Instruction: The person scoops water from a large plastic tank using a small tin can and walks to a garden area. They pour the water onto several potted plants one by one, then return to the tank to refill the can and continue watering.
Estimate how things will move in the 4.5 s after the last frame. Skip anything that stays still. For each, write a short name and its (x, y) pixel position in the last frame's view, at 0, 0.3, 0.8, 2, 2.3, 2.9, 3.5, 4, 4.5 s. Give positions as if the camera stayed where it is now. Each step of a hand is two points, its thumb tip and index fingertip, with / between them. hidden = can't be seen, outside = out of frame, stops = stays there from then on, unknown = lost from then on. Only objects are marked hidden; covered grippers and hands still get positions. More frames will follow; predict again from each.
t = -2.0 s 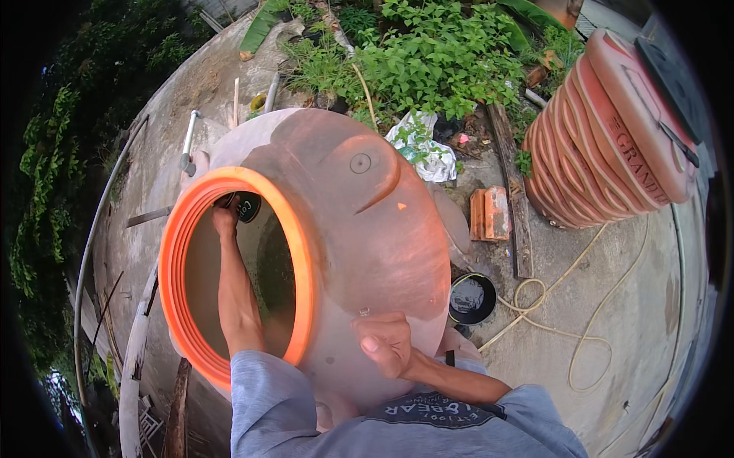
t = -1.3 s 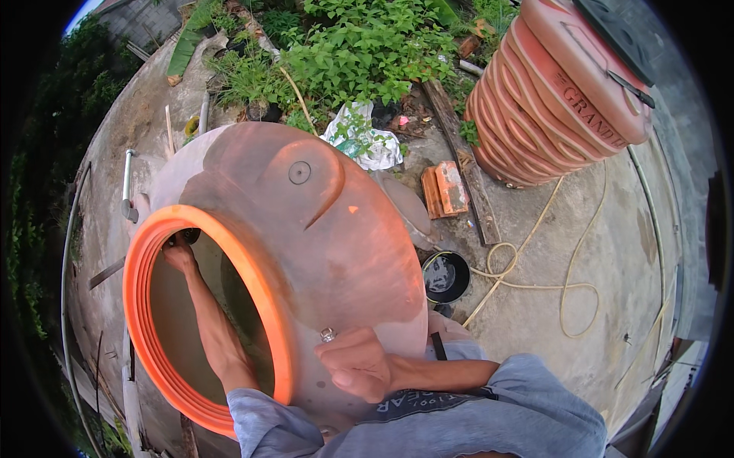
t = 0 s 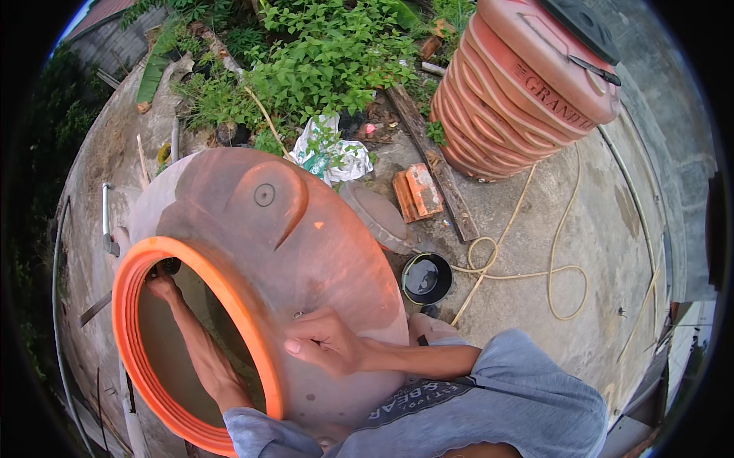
small green tin can: (167, 266) (167, 266) (167, 267) (168, 269) (162, 282) (171, 271) (185, 315) (165, 329) (474, 251)
left hand: (158, 259)/(151, 262) (156, 259)/(149, 263) (158, 261)/(151, 264) (158, 264)/(151, 266) (151, 277)/(144, 278) (165, 268)/(162, 271) (186, 327)/(183, 332) (171, 375)/(167, 376) (477, 287)/(473, 279)
right hand: (294, 347)/(321, 349) (299, 357)/(326, 356) (299, 353)/(327, 353) (300, 359)/(330, 355) (293, 362)/(324, 356) (289, 335)/(320, 335) (284, 324)/(311, 328) (324, 308)/(304, 280) (499, 258)/(480, 224)

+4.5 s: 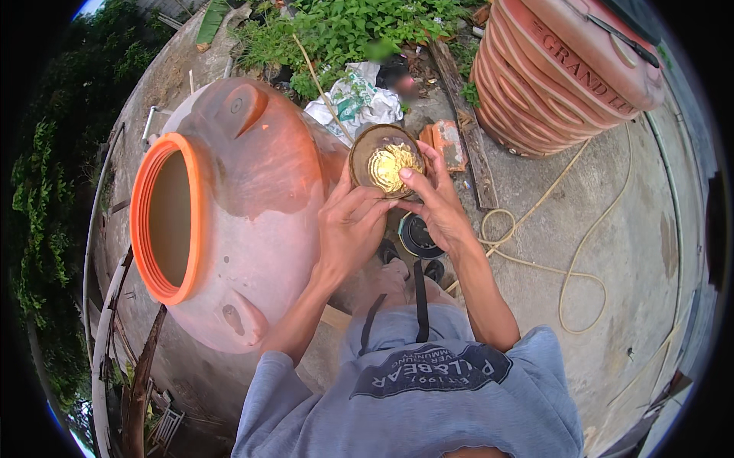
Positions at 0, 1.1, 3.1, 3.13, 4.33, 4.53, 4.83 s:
small green tin can: (388, 163) (486, 253) (190, 167) (189, 169) (189, 164) stops
left hand: (387, 202)/(382, 191) (391, 243)/(393, 236) (186, 164)/(181, 171) (186, 164)/(181, 171) (181, 159)/(175, 161) stops
right hand: (403, 170)/(417, 146) (470, 260)/(496, 246) (220, 178)/(238, 199) (223, 176)/(241, 198) (218, 179)/(244, 193) (206, 196)/(234, 202) (217, 179)/(237, 194)

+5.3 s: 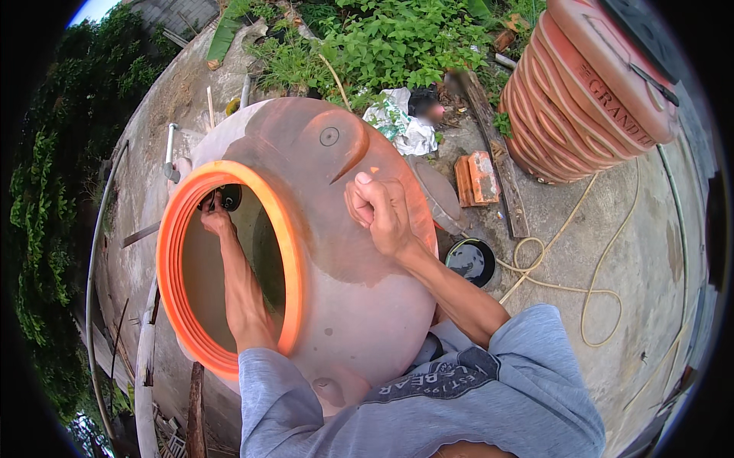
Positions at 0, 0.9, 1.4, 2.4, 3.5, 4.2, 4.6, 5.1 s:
small green tin can: (226, 198) (232, 192) (237, 194) (230, 205) (335, 214) (528, 279) (525, 291) (546, 288)
left hand: (218, 193)/(216, 198) (221, 193)/(218, 196) (226, 190)/(222, 191) (227, 205)/(223, 208) (332, 256)/(319, 251) (432, 278)/(427, 259) (394, 283)/(383, 268) (392, 284)/(381, 269)
right hand: (362, 173)/(373, 214) (370, 196)/(378, 237) (351, 206)/(365, 245) (344, 196)/(357, 233) (405, 233)/(379, 183) (531, 289)/(541, 278) (519, 300)/(542, 291) (528, 303)/(554, 282)

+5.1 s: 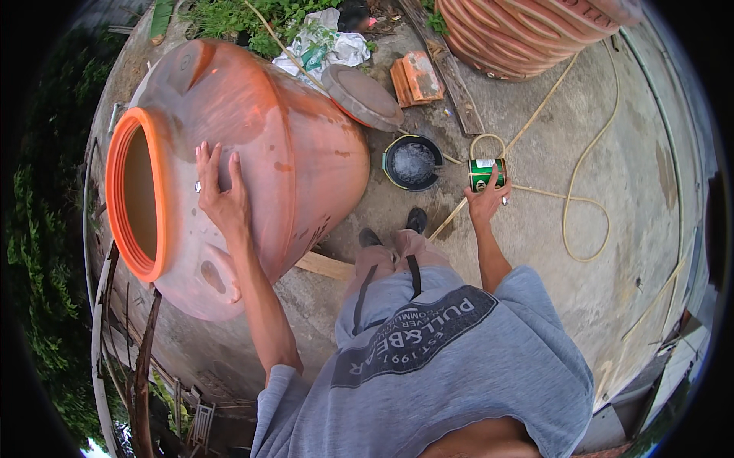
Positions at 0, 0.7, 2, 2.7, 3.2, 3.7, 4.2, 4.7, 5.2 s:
small green tin can: (487, 174) (433, 120) (166, 158) (141, 143) (163, 144) (161, 146) (164, 145) stops
left hand: (233, 157)/(219, 145) (225, 165)/(220, 156) (158, 155)/(154, 161) (125, 133)/(116, 132) (153, 142)/(151, 146) (151, 143)/(148, 147) (156, 144)/(153, 145) stops
right hand: (469, 192)/(495, 166) (444, 125)/(448, 127) (197, 211)/(203, 212) (201, 141)/(219, 159) (204, 103)/(227, 128) (192, 103)/(215, 123) (190, 125)/(214, 136) (182, 146)/(206, 151) (177, 153)/(201, 158)

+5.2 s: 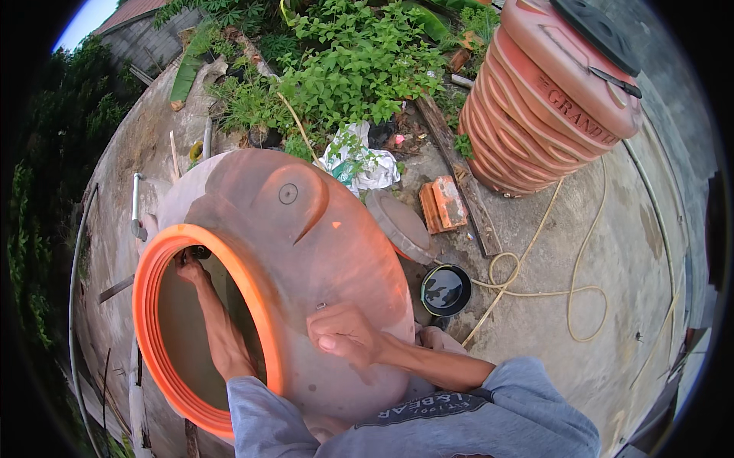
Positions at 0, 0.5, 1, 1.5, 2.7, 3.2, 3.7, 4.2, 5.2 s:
small green tin can: (197, 252) (198, 256) (203, 254) (201, 255) (172, 331) (480, 266) (512, 301) (505, 310) (521, 289)
left hand: (188, 247)/(183, 246) (188, 250)/(183, 249) (194, 249)/(191, 250) (196, 251)/(193, 255) (175, 358)/(170, 358) (468, 304)/(460, 301) (474, 319)/(474, 302) (396, 337)/(386, 328) (391, 338)/(383, 329)
right hand: (320, 342)/(339, 342) (316, 346)/(339, 343) (317, 340)/(341, 341) (320, 335)/(341, 340) (294, 312)/(292, 311) (521, 278)/(485, 237) (522, 310)/(525, 295) (505, 318)/(520, 307) (509, 306)/(529, 282)

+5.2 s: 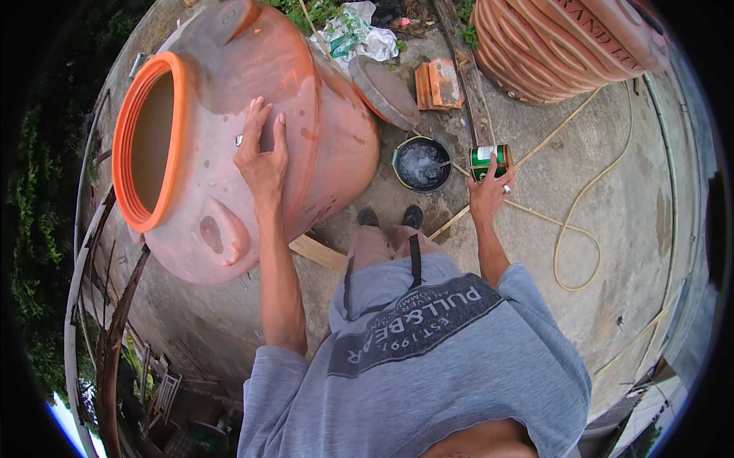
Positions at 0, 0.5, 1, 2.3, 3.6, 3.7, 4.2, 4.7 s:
small green tin can: (490, 163) (339, 64) (110, 143) (183, 102) (179, 96) stops
left hand: (280, 118)/(271, 106) (288, 128)/(266, 107) (118, 167)/(112, 173) (180, 99)/(176, 104) (175, 93)/(173, 98) stops
right hand: (474, 179)/(498, 156) (368, 78)/(373, 64) (193, 92)/(209, 126) (209, 88)/(231, 107) (226, 51)/(245, 74) (225, 50)/(243, 72) (219, 75)/(240, 96) (213, 70)/(233, 90)

